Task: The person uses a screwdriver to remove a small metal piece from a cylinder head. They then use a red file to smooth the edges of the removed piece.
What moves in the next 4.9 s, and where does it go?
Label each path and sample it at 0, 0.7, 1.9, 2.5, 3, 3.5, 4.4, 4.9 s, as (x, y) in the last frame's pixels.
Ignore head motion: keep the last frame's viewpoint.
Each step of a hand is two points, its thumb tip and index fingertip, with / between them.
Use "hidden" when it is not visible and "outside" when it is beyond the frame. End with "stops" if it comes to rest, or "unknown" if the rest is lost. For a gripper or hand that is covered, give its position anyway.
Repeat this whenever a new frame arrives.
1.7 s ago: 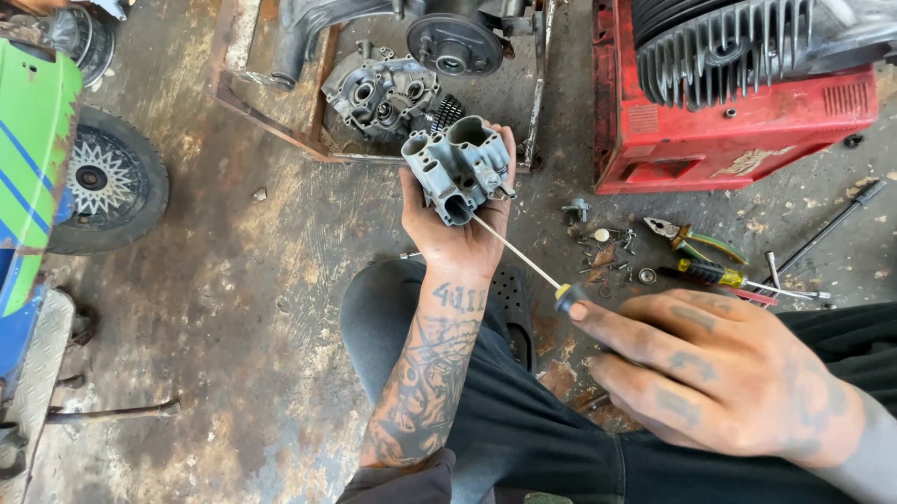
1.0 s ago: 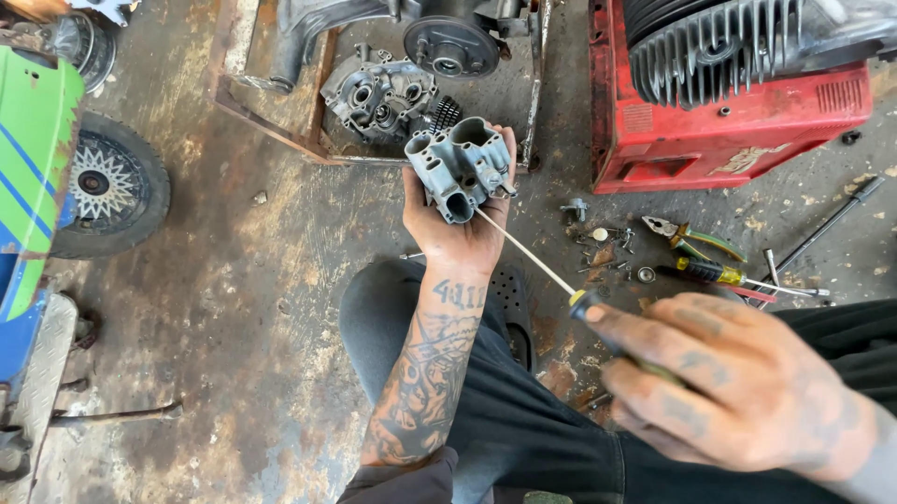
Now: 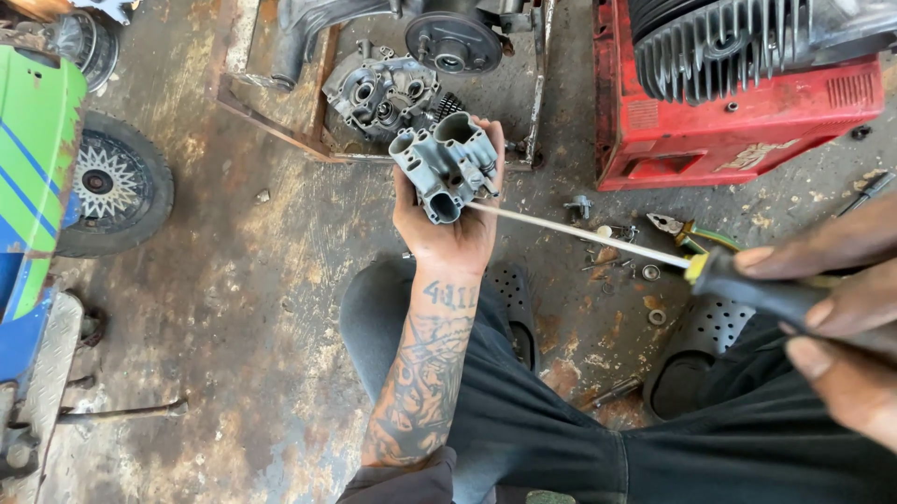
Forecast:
grey metal carburetor body: (446, 165) (477, 151) (495, 141) (507, 145) (524, 155) (554, 171) (611, 186) (611, 190)
long screwdriver with dark grey and yellow handle: (694, 267) (593, 241) (702, 145) (695, 148) (762, 122) (821, 100) (868, 79) outside
left hand: (400, 152)/(438, 118) (424, 168)/(450, 137) (516, 156)/(464, 112) (516, 154)/(476, 103) (524, 155)/(499, 108) (545, 160)/(561, 162) (607, 214)/(602, 157) (618, 204)/(641, 191)
right hand: (795, 334)/(812, 303) (646, 311)/(661, 280) (785, 136)/(771, 124) (780, 135)/(756, 126) (829, 97)/(817, 91) (878, 88)/(879, 104) outside/(870, 47) outside

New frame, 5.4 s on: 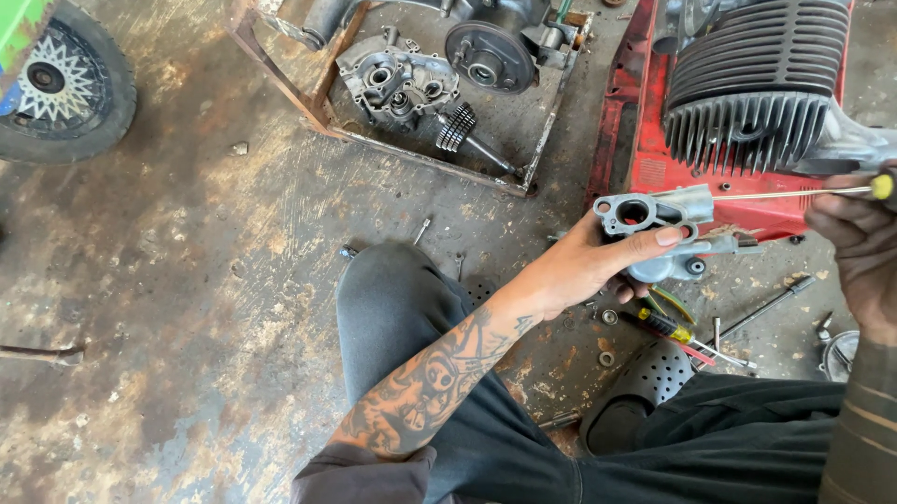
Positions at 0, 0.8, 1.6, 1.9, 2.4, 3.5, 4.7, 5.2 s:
grey metal carburetor body: (662, 230) (666, 239) (668, 241) (667, 238) (666, 236) (639, 208) (642, 220) (640, 219)
long screwdriver with dark grey and yellow handle: (877, 188) (887, 195) (852, 232) (853, 232) (873, 231) (821, 188) (815, 198) (811, 195)
left hand: (669, 239)/(676, 240) (670, 252)/(665, 229) (670, 298)/(651, 196) (668, 295)/(647, 190) (670, 293)/(648, 189) (642, 234)/(623, 188) (645, 241)/(626, 193) (645, 229)/(655, 221)
right hand: outside/(875, 172) outside/(885, 179) (880, 218)/(860, 224) outside/(875, 209) outside/(872, 211) (880, 222)/(873, 208) (852, 218)/(860, 199) (855, 218)/(852, 206)

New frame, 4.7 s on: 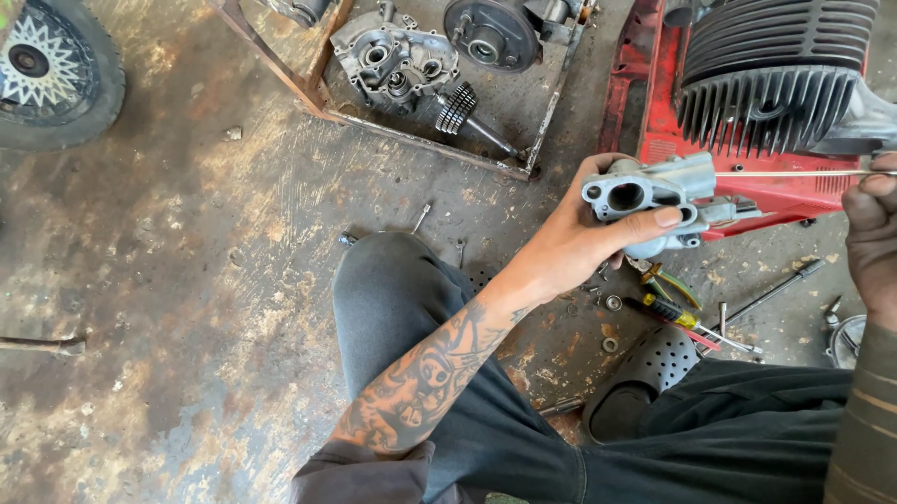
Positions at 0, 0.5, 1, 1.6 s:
left hand: (660, 224)/(638, 171) (661, 211)/(669, 201) (665, 208)/(680, 209) (668, 207)/(675, 212)

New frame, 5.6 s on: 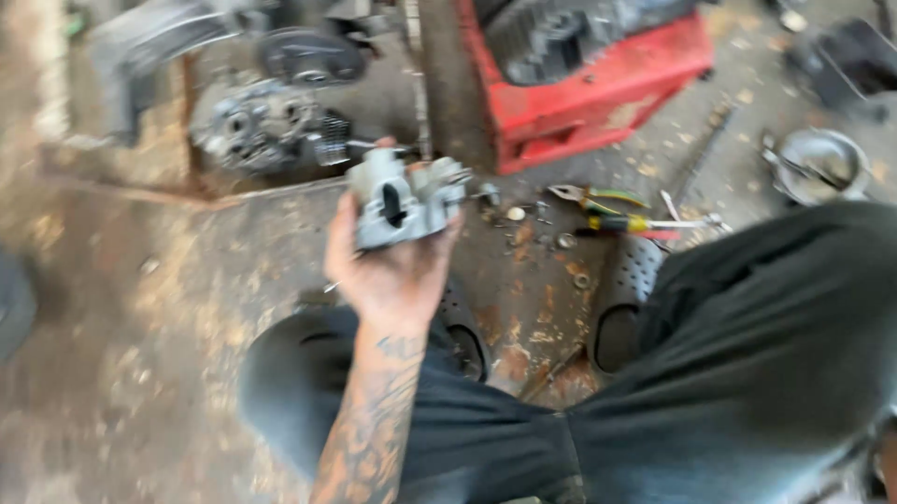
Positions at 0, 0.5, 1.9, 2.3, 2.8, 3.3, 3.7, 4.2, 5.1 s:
grey metal carburetor body: (402, 199) (448, 245) (434, 195) (446, 276) (493, 286) (499, 281) (467, 279) stops
long screwdriver with dark grey and yellow handle: hidden outside (759, 228) (641, 230) stops
small round cream-topped part: (516, 214) (516, 214) (516, 214) (516, 214) (516, 214) (516, 214) (516, 214) (527, 223) (544, 238)
left hand: (345, 201)/(383, 145) (419, 247)/(429, 200) (444, 225)/(466, 215) (435, 277)/(445, 267) (505, 301)/(508, 280) (509, 290)/(506, 276) (478, 289)/(474, 272) (464, 285)/(469, 266) (459, 284)/(468, 268)

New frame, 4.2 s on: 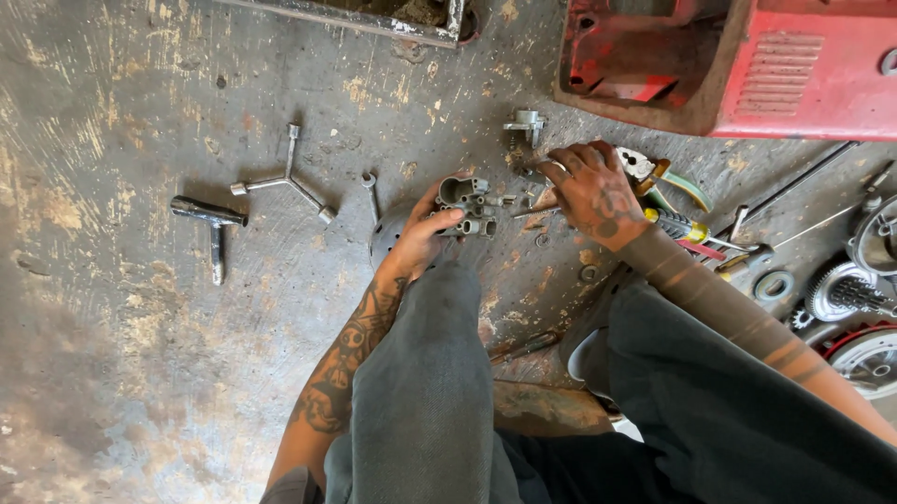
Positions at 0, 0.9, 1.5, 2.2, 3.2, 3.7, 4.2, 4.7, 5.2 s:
grey metal carburetor body: (467, 207) (464, 206) (465, 202) (451, 187) (456, 173) (459, 176) (522, 160) stops
small rectangular metal slide: hidden hidden hidden hidden (545, 176) (538, 177) (542, 181) (527, 178) (511, 166)
small round cream-topped part: (558, 159) (579, 151) (582, 135) stops
left hand: (461, 215)/(465, 174) (451, 208)/(461, 172) (442, 195)/(458, 182) (444, 179)/(437, 166) (469, 189)/(426, 153) (467, 185)/(436, 161) (526, 192)/(527, 139) (529, 198)/(527, 167) (512, 181)/(511, 171)
right hand: (555, 187)/(540, 163) (582, 161)/(574, 140) (529, 198)/(512, 173) (528, 175)/(518, 173) (552, 167)/(547, 159) (544, 170)/(542, 163) (547, 172)/(544, 164) (538, 203)/(538, 186) (710, 205)/(720, 187)

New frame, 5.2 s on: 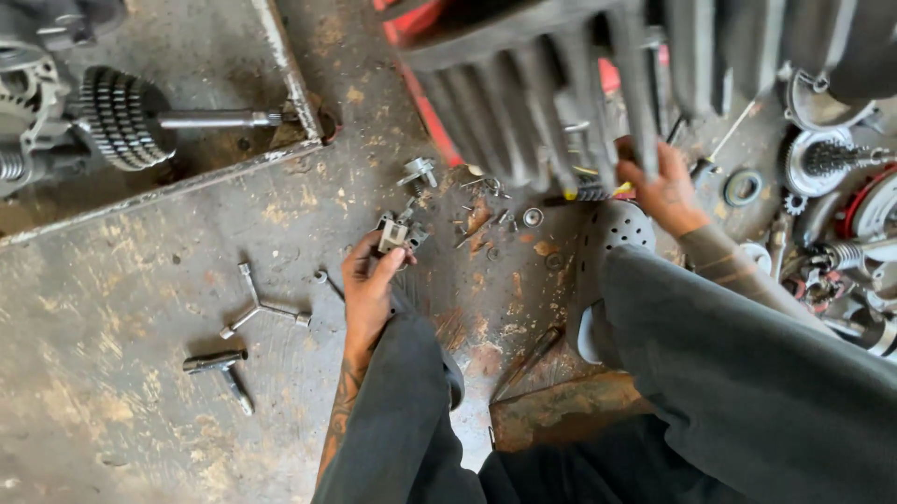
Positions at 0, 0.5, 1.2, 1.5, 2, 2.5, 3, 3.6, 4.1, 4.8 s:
small rectangular metal slide: (394, 237) (454, 242) (484, 239) (461, 245) (446, 238) (395, 244) (266, 299) hidden hidden hidden
red-handled file: (626, 200) (626, 200) (626, 200) (614, 193) (594, 202) (630, 195) (808, 68) outside hidden hidden
yellow screwdriver with black ribbed grip: (611, 189) (611, 189) (611, 189) (611, 189) (614, 175) (640, 185) stops
left hand: (399, 250)/(399, 239) (459, 269)/(450, 256) (483, 257)/(478, 226) (456, 250)/(459, 230) (444, 256)/(441, 221) (371, 248)/(392, 227) (220, 296)/(240, 254) unknown
right hand: (613, 168)/(617, 147) (687, 139)/(684, 126) (624, 184)/(633, 179) (624, 188)/(638, 183) (625, 206)/(633, 198) (670, 203)/(676, 206) (825, 110)/(785, 126) unknown

